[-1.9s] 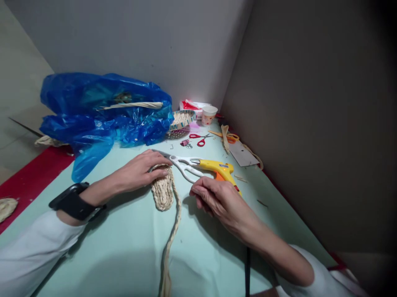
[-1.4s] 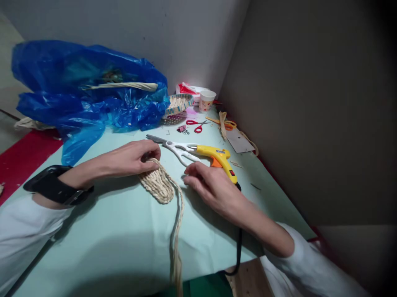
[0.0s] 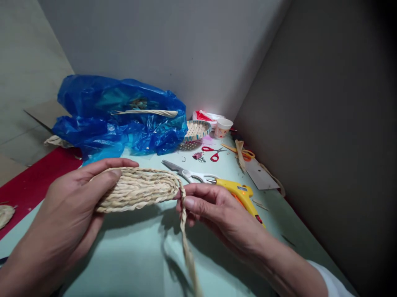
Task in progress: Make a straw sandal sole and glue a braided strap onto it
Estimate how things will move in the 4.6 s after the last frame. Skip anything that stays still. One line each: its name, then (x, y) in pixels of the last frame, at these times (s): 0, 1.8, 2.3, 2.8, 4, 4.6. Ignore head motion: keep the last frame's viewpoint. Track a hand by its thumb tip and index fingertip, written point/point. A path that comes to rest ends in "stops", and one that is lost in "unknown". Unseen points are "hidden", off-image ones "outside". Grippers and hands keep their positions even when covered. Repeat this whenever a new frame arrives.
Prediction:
woven straw sole with braided tail: (138, 188) (153, 196) (169, 188) (190, 161) (133, 207) (57, 237)
right hand: (180, 200)/(176, 203) (179, 197)/(181, 198) (190, 190)/(192, 192) (205, 176)/(206, 175) (153, 294)/(161, 232) (207, 188)/(205, 191)

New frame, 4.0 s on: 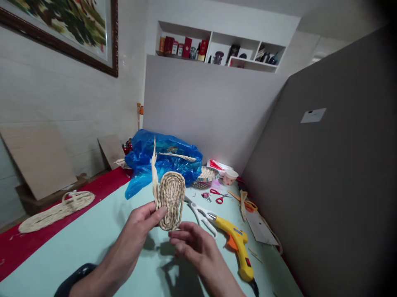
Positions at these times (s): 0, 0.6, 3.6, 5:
woven straw sole with braided tail: (171, 200) (146, 200) (161, 226) (179, 241)
white-handled scissors: (198, 211) (198, 211) (198, 211) (180, 225)
yellow hot glue gun: (236, 237) (236, 237) (236, 262) (236, 233)
left hand: (173, 205)/(177, 204) (144, 203)/(151, 194) (158, 208)/(157, 203) (171, 210)/(173, 208)
right hand: (172, 238)/(175, 226) (207, 214)/(206, 218) (229, 257)/(233, 260) (197, 244)/(193, 240)

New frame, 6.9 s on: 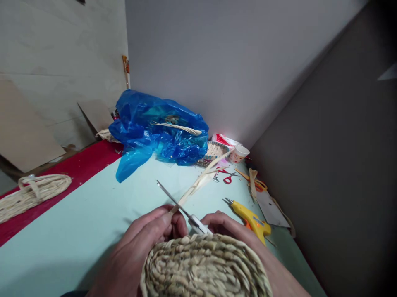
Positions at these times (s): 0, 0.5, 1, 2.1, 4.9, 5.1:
woven straw sole with braided tail: (203, 271) (206, 270) (200, 267) hidden hidden (233, 257)
left hand: (168, 216)/(173, 220) (170, 222)/(172, 218) (175, 217)/(178, 226) unknown
right hand: (211, 265)/(201, 235) (203, 282)/(196, 226) (194, 266)/(219, 277) (207, 270)/(201, 257) unknown

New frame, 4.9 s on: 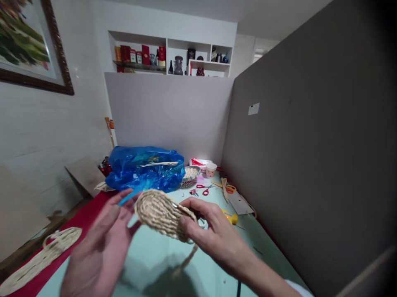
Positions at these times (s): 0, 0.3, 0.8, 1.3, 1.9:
woven straw sole with braided tail: (165, 215) (180, 216) (181, 217) (184, 225) (185, 222)
right hand: (180, 219)/(177, 225) (190, 215)/(187, 223) (198, 212)/(193, 209) (196, 203)/(193, 202) (187, 175)/(186, 179)

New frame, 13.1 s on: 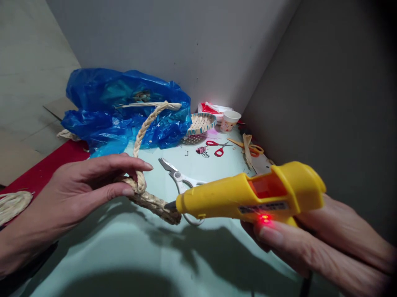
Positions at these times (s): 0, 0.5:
yellow hot glue gun: (258, 198) (270, 171)
left hand: (139, 184)/(144, 167) (136, 177)/(138, 138)
right hand: (260, 226)/(255, 229) (278, 172)/(250, 205)

